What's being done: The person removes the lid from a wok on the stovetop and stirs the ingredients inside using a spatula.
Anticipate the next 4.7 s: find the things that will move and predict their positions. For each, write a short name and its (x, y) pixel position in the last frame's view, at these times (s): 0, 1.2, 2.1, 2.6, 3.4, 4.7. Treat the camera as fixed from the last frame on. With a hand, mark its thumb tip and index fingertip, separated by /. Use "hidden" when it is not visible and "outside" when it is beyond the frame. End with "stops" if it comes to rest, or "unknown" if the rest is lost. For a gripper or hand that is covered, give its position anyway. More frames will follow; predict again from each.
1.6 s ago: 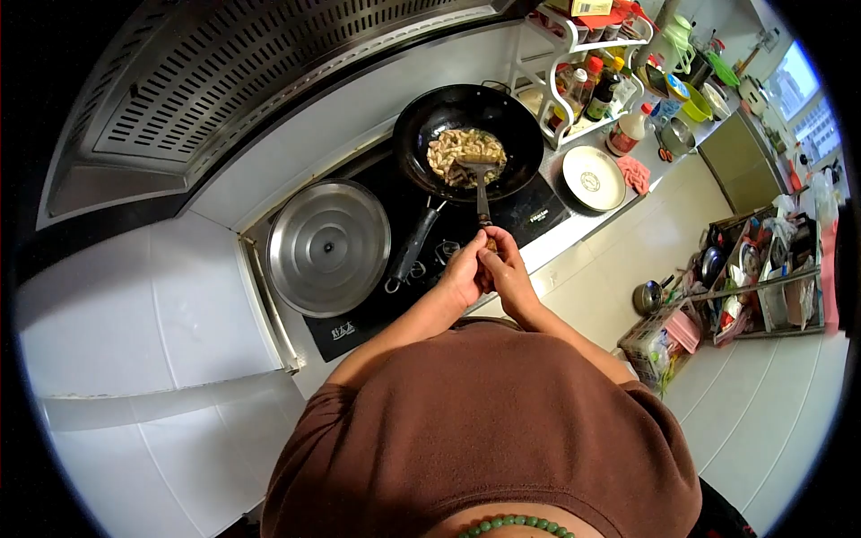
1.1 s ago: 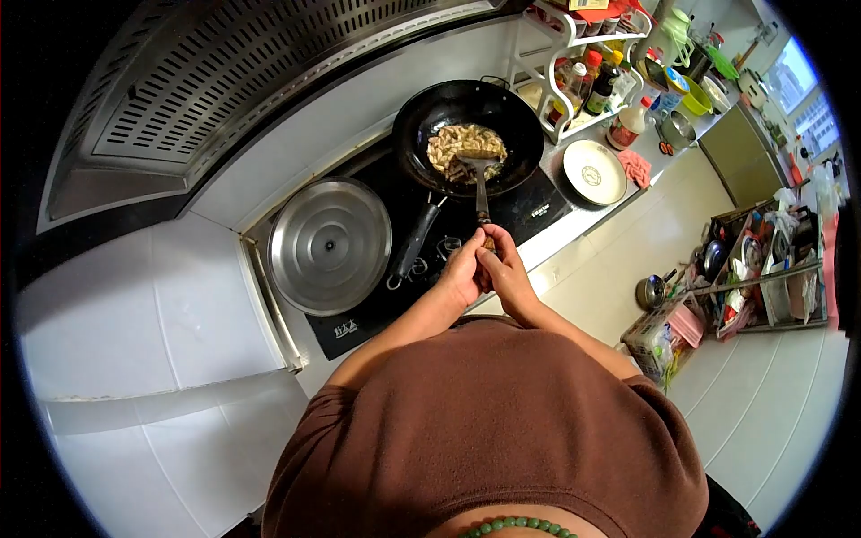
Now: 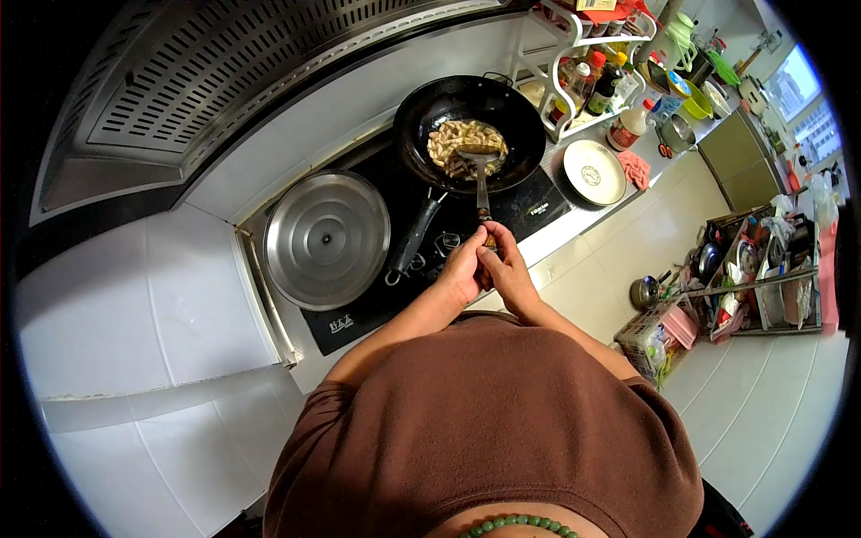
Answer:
metal spatula with a dark handle: (482, 187) (479, 181) (502, 192) (516, 184) (535, 133) (489, 149)
left hand: (478, 228)/(492, 236) (484, 215)/(500, 227) (516, 223)/(537, 238) (535, 223)/(551, 231) (457, 181)/(467, 177) (517, 154)/(528, 158)
right hand: (480, 248)/(484, 228) (485, 223)/(488, 203) (521, 232)/(517, 212) (555, 220)/(553, 200) (571, 129)/(576, 135) (541, 169)/(517, 157)

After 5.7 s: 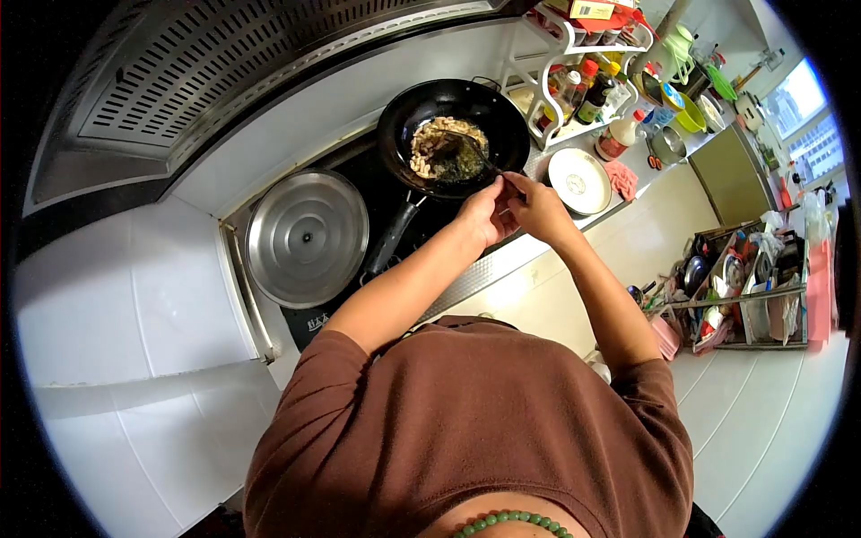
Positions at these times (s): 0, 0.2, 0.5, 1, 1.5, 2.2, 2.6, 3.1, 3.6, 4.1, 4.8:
metal spatula with a dark handle: (484, 160) (474, 149) (456, 157) (498, 186) (489, 189) (480, 171) (479, 181) (488, 186) (468, 171) (466, 185) (502, 145)
left hand: (496, 178)/(511, 183) (487, 168)/(504, 170) (478, 173)/(492, 171) (530, 203)/(545, 207) (507, 206)/(524, 209) (495, 195)/(512, 195) (493, 206)/(509, 206) (504, 213)/(518, 213) (480, 194)/(497, 194) (482, 210)/(497, 215) (516, 167)/(521, 181)
right hand: (513, 199)/(506, 174) (506, 188)/(497, 165) (493, 189)/(479, 170) (547, 224)/(533, 205) (528, 225)/(519, 208) (517, 217)/(507, 194) (516, 229)/(506, 204) (523, 236)/(517, 211) (500, 215)/(492, 195) (491, 236)/(490, 212) (530, 171)/(525, 169)

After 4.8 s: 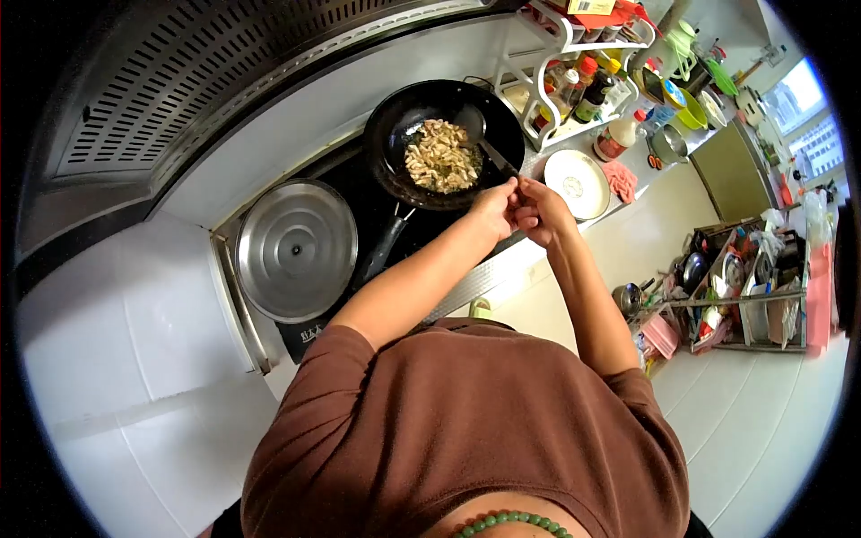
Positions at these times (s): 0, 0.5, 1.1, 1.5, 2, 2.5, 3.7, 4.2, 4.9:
metal spatula with a dark handle: (494, 153) (479, 169) (454, 147) (456, 177) (486, 209) (470, 186) (467, 199) (448, 179) (467, 190)
left hand: (509, 176)/(514, 191) (505, 181)/(528, 187) (464, 148)/(488, 151) (487, 184)/(510, 186) (517, 220)/(544, 232) (493, 205)/(512, 215) (487, 221)/(508, 229) (468, 207)/(495, 206) (481, 218)/(506, 222)
right hand: (524, 183)/(519, 181) (524, 206)/(518, 185) (482, 169)/(477, 150) (507, 213)/(495, 187) (539, 247)/(530, 226) (507, 234)/(503, 208) (506, 254)/(501, 226) (491, 227)/(481, 210) (503, 247)/(497, 220)

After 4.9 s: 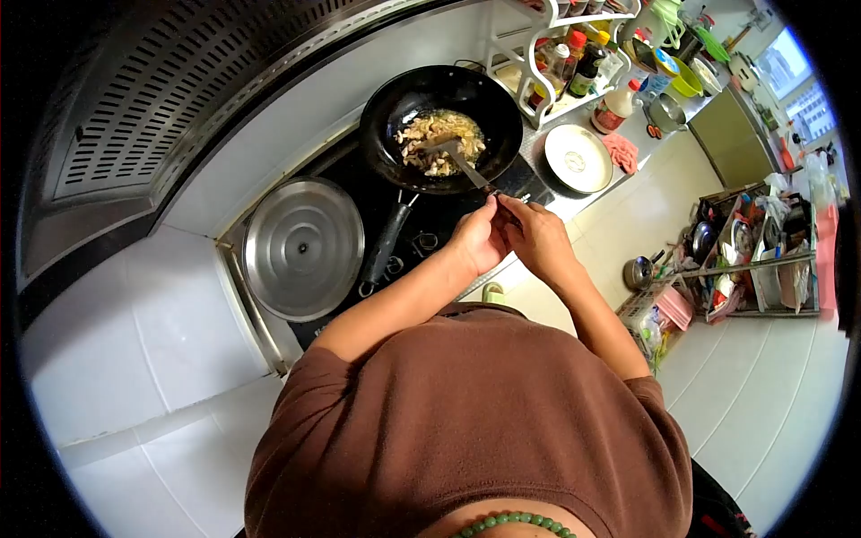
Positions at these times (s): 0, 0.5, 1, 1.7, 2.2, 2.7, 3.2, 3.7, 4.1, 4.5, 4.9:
metal spatula with a dark handle: (468, 169) (444, 161) (457, 177) (465, 191) (497, 180) (495, 165) (481, 149) (478, 153) (461, 157) (462, 173) (495, 147)
left hand: (486, 197)/(511, 199) (470, 186)/(498, 186) (479, 201)/(505, 201) (498, 206)/(519, 218) (521, 198)/(542, 204) (509, 185)/(524, 192) (494, 171)/(513, 176) (492, 174)/(511, 175) (480, 181)/(500, 182) (479, 199)/(497, 200) (521, 164)/(541, 174)
right hand: (510, 223)/(502, 196) (492, 212)/(483, 187) (501, 222)/(493, 198) (524, 234)/(518, 213) (543, 224)/(536, 201) (528, 211)/(526, 187) (516, 195)/(511, 171) (512, 196)/(508, 174) (500, 202)/(495, 179) (502, 221)/(494, 197) (540, 187)/(535, 168)

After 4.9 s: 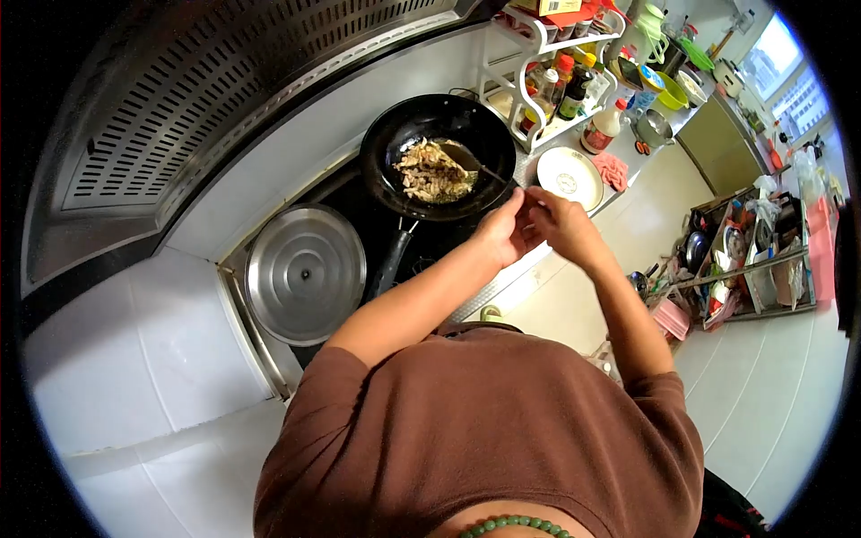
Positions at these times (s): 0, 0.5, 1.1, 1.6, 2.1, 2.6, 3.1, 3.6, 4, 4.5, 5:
metal spatula with a dark handle: (491, 174) (517, 148) (473, 144) (476, 122) (428, 120) (440, 176) (488, 200) (473, 182) (470, 161) (472, 189) (455, 189)
left hand: (515, 188)/(534, 198) (542, 143)/(561, 153) (502, 144)/(522, 144) (494, 120)/(522, 122) (443, 110)/(462, 103) (469, 157)/(488, 150) (524, 184)/(549, 187) (498, 198)/(513, 201) (484, 181)/(512, 186) (493, 213)/(519, 219) (477, 212)/(503, 214)
right hand: (534, 210)/(529, 192) (558, 142)/(558, 149) (527, 151)/(515, 140) (517, 124)/(513, 121) (462, 109)/(458, 106) (489, 171)/(481, 159) (554, 210)/(538, 189) (511, 223)/(509, 206) (505, 210)/(501, 184) (516, 239)/(509, 216) (499, 238)/(491, 215)

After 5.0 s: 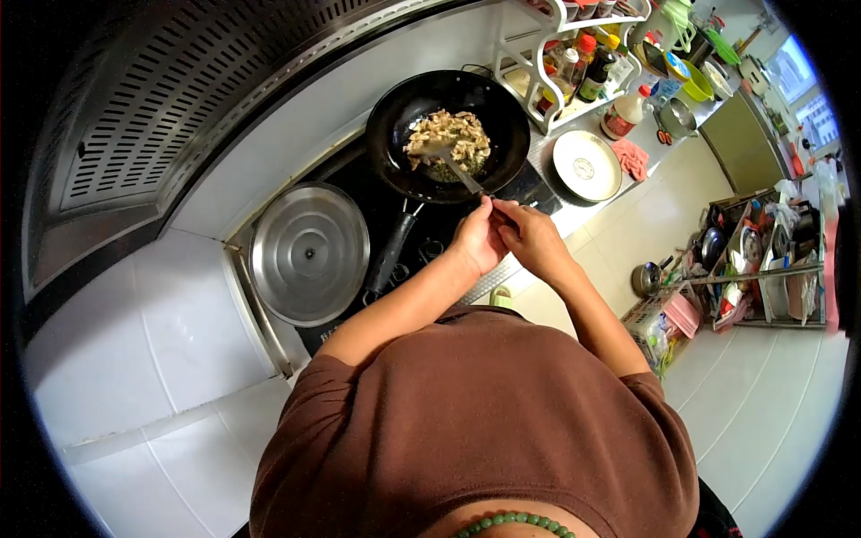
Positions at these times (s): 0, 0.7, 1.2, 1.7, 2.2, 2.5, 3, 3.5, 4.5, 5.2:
metal spatula with a dark handle: (461, 174) (492, 179) (495, 172) (490, 163) (483, 156) (467, 142) (451, 158) (464, 187) (500, 190) (477, 171)
left hand: (485, 198)/(513, 201) (512, 207)/(541, 218) (515, 201)/(539, 213) (503, 185)/(527, 195) (493, 180)/(519, 189) (478, 160)/(509, 168) (468, 177)/(500, 182) (486, 213)/(519, 215) (521, 218)/(551, 228) (493, 196)/(523, 201)
right hand: (505, 228)/(499, 203) (529, 240)/(527, 213) (531, 234)/(530, 207) (522, 215)/(520, 191) (512, 207)/(510, 185) (500, 190)/(497, 167) (492, 208)/(485, 184) (513, 247)/(503, 219) (543, 250)/(538, 222) (517, 225)/(513, 201)

